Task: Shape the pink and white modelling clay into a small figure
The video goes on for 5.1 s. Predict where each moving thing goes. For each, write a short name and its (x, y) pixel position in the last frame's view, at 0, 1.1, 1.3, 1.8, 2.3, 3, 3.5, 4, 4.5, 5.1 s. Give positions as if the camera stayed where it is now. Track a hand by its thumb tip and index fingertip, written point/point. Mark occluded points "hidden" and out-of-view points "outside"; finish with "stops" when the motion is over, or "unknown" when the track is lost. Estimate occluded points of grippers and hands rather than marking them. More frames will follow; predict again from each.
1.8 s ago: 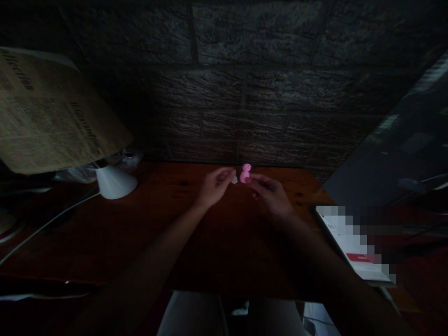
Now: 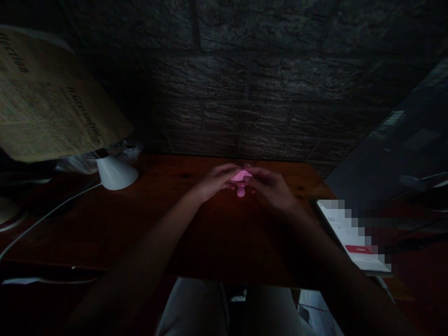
pink clay lump: (241, 175) (238, 177) (239, 176) (240, 182) (239, 176) (235, 178) (233, 177) (228, 168) (219, 174) (211, 177)
left hand: (243, 171)/(243, 171) (244, 182)/(249, 175) (244, 182)/(248, 174) (245, 184)/(251, 173) (246, 180)/(246, 175) (248, 185)/(242, 177) (247, 179)/(243, 176) (238, 171)/(236, 165) (231, 171)/(229, 164) (248, 177)/(250, 172)
right hand: (244, 178)/(241, 173) (245, 175)/(241, 177) (245, 176)/(243, 176) (245, 179)/(244, 178) (248, 175)/(247, 173) (246, 183)/(240, 178) (244, 184)/(239, 180) (253, 172)/(249, 175) (254, 171)/(249, 168) (248, 173)/(244, 178)

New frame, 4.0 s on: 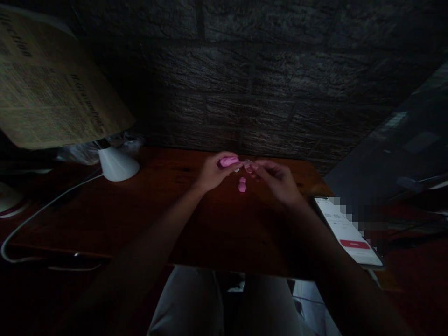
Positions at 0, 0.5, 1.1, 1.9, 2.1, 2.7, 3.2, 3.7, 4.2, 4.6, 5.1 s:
pink clay lump: (229, 161) (220, 167) (212, 168) stops
small pink clay piece: (253, 166) (255, 167) (249, 169) (250, 169) (247, 170) (243, 170) (245, 168) stops
left hand: (239, 165)/(237, 159) (231, 165)/(230, 159) (248, 171)/(251, 167) (254, 176)/(256, 172) (254, 176)/(255, 173) (252, 176)/(247, 176) (250, 170)/(251, 177) (247, 167)/(248, 170) (247, 162)/(247, 172) (250, 165)/(251, 174) (248, 161)/(250, 173)
right hand: (254, 165)/(250, 169) (255, 165)/(250, 162) (249, 167)/(245, 172) (250, 167)/(246, 174) (251, 162)/(245, 175) (246, 169)/(245, 166) (248, 167)/(244, 166) (249, 166)/(244, 169) (245, 171)/(244, 164) (242, 176)/(241, 169) (242, 175)/(242, 167)

